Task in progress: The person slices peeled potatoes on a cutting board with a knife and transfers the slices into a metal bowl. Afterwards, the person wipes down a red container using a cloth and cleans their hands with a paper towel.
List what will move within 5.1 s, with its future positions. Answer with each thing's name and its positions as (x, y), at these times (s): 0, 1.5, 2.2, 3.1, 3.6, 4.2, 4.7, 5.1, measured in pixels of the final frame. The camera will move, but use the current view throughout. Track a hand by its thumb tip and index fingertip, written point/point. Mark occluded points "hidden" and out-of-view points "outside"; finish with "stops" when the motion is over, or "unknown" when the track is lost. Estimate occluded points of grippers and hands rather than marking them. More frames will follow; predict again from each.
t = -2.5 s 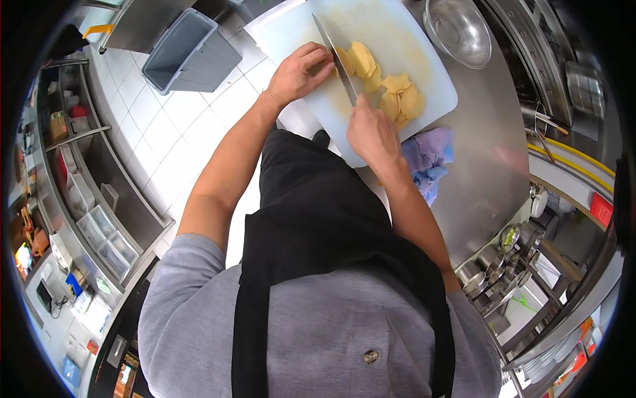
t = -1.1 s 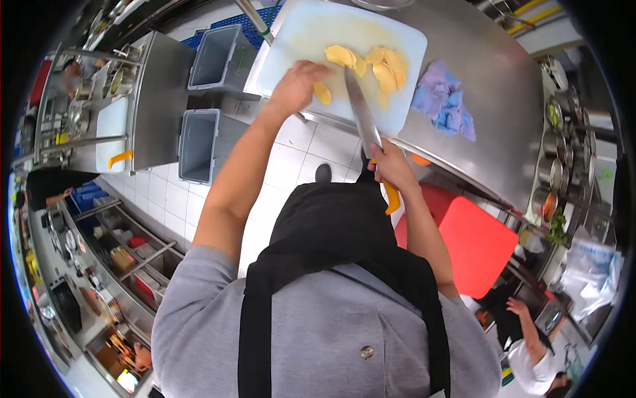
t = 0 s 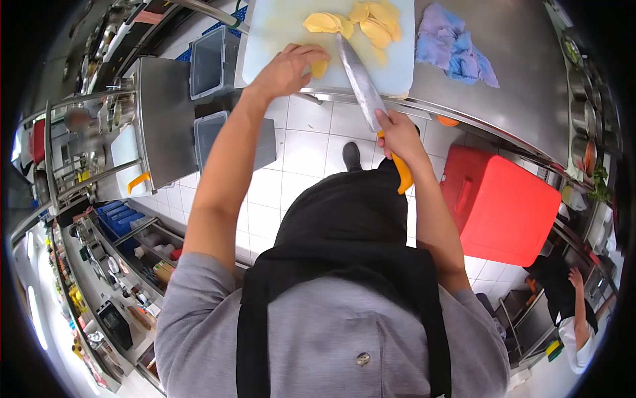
chef's knife with orange handle: (375, 112) (342, 110) (343, 114) (342, 121) (339, 121) (339, 127) (339, 129) (332, 116)
left hand: (308, 76)/(323, 56) (318, 86)/(312, 60) stops
right hand: (377, 110)/(378, 127) (345, 104)/(344, 122) (344, 108)/(344, 126) (344, 118)/(344, 136) (343, 118)/(341, 136) (342, 125)/(342, 144) (341, 128)/(342, 146) (338, 124)/(343, 131)

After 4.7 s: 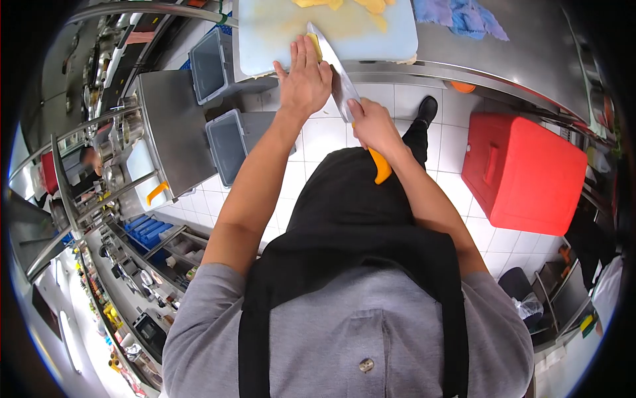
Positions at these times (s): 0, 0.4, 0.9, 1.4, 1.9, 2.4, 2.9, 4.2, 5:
chef's knife with orange handle: (349, 102) (339, 89) (324, 81) (320, 79) (321, 77) (327, 75) (364, 13) outside (437, 62)
pile of potato slices: (348, 4) (348, 4) (348, 4) (348, 4) (348, 4) (348, 4) (348, 4) outside outside
peeled potato piece: (314, 46) (306, 45) (298, 53) (295, 51) (295, 50) (294, 54) (309, 23) hidden hidden
left hand: (324, 63)/(304, 39) (312, 58)/(297, 39) (286, 46)/(287, 50) (285, 44)/(289, 49) (287, 41)/(292, 46) (282, 53)/(283, 52) (298, 22)/(298, 18) outside outside
right hand: (351, 101)/(356, 120) (346, 96)/(354, 104) (342, 107)/(346, 100) (335, 103)/(339, 94) (337, 99)/(341, 93) (346, 92)/(349, 85) (379, 26)/(385, 24) outside (449, 62)/(456, 86)

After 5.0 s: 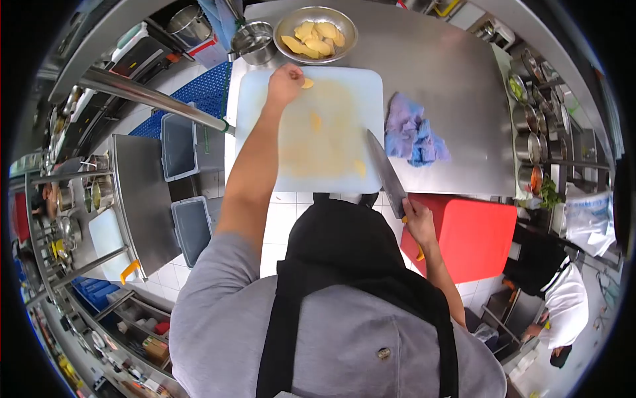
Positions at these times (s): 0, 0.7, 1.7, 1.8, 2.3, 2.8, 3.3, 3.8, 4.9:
chef's knife with orange handle: (396, 197) (366, 206) (373, 102) (377, 105) (316, 118) (307, 126) (313, 153) (296, 187) (292, 130)
blue-purple cloth: (413, 133) (413, 133) (413, 133) (413, 133) (413, 133) (418, 131) (299, 156) (355, 132) (477, 99)
left hand: (303, 79)/(299, 74) (320, 146)/(323, 124) (308, 25)/(304, 17) (309, 22)/(308, 16) (361, 75)/(361, 84) (329, 148)/(301, 120) (295, 198)/(290, 194) (270, 222)/(267, 209) (331, 144)/(331, 159)
right hand: (406, 199)/(407, 214) (373, 206)/(373, 222) (376, 99)/(380, 119) (382, 103)/(381, 122) (326, 135)/(333, 131) (396, 131)/(402, 116) (292, 178)/(296, 164) (351, 110)/(361, 112) (466, 89)/(484, 89)

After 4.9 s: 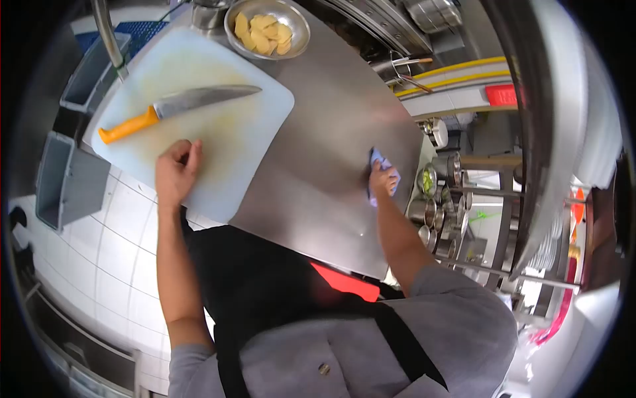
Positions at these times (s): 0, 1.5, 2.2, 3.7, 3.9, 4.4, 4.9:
blue-purple cloth: (382, 174) (269, 192) (295, 182) stops
left hand: (196, 141)/(189, 159) (244, 220)/(261, 215) (48, 167)/(61, 171) unknown
right hand: (376, 161)/(394, 168) (250, 208)/(264, 187) (79, 126)/(74, 124) unknown

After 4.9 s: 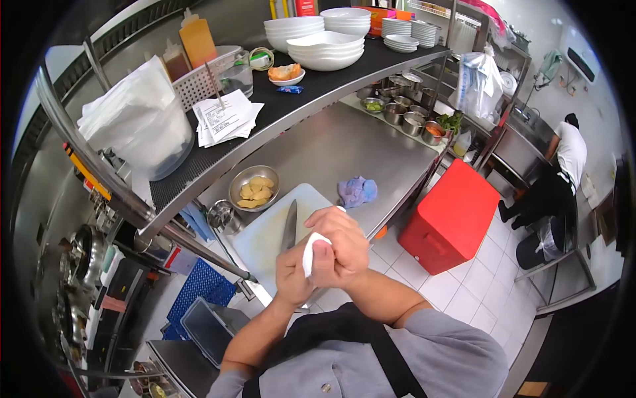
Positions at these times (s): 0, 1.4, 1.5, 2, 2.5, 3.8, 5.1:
blue-purple cloth: (357, 191) (357, 191) (357, 191) (357, 191) (357, 191) (319, 179) (443, 181)
white paper towel: (314, 249) (259, 302) (227, 313) (172, 331) hidden hidden hidden
left hand: (319, 255)/(327, 246) (245, 295)/(255, 295) (215, 296)/(221, 307) (162, 325)/(164, 326) (291, 351)/(293, 347) (330, 174)/(323, 171) (440, 161)/(442, 160)
right hand: (323, 224)/(316, 227) (260, 317)/(256, 308) (258, 314)/(253, 307) (320, 272)/(319, 272) (363, 274)/(363, 274) (486, 260)/(485, 265) (445, 188)/(441, 180)

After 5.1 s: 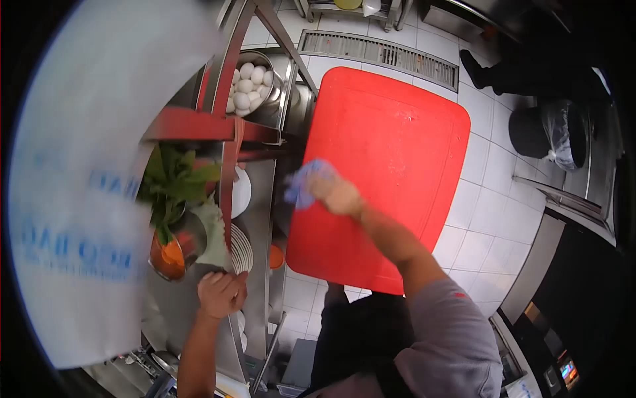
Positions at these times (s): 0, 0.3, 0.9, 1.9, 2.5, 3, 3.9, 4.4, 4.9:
blue-purple cloth: (310, 183) (351, 64) (353, 199) (411, 95) (397, 238) (429, 219) (314, 143) (343, 277) (447, 216)
right hand: (322, 196)/(304, 184) (354, 75)/(355, 62) (353, 219)/(353, 200) (415, 101)/(421, 84) (397, 255)/(396, 239) (425, 220)/(447, 209) (308, 152)/(297, 140) (345, 288)/(331, 281) (450, 219)/(462, 207)

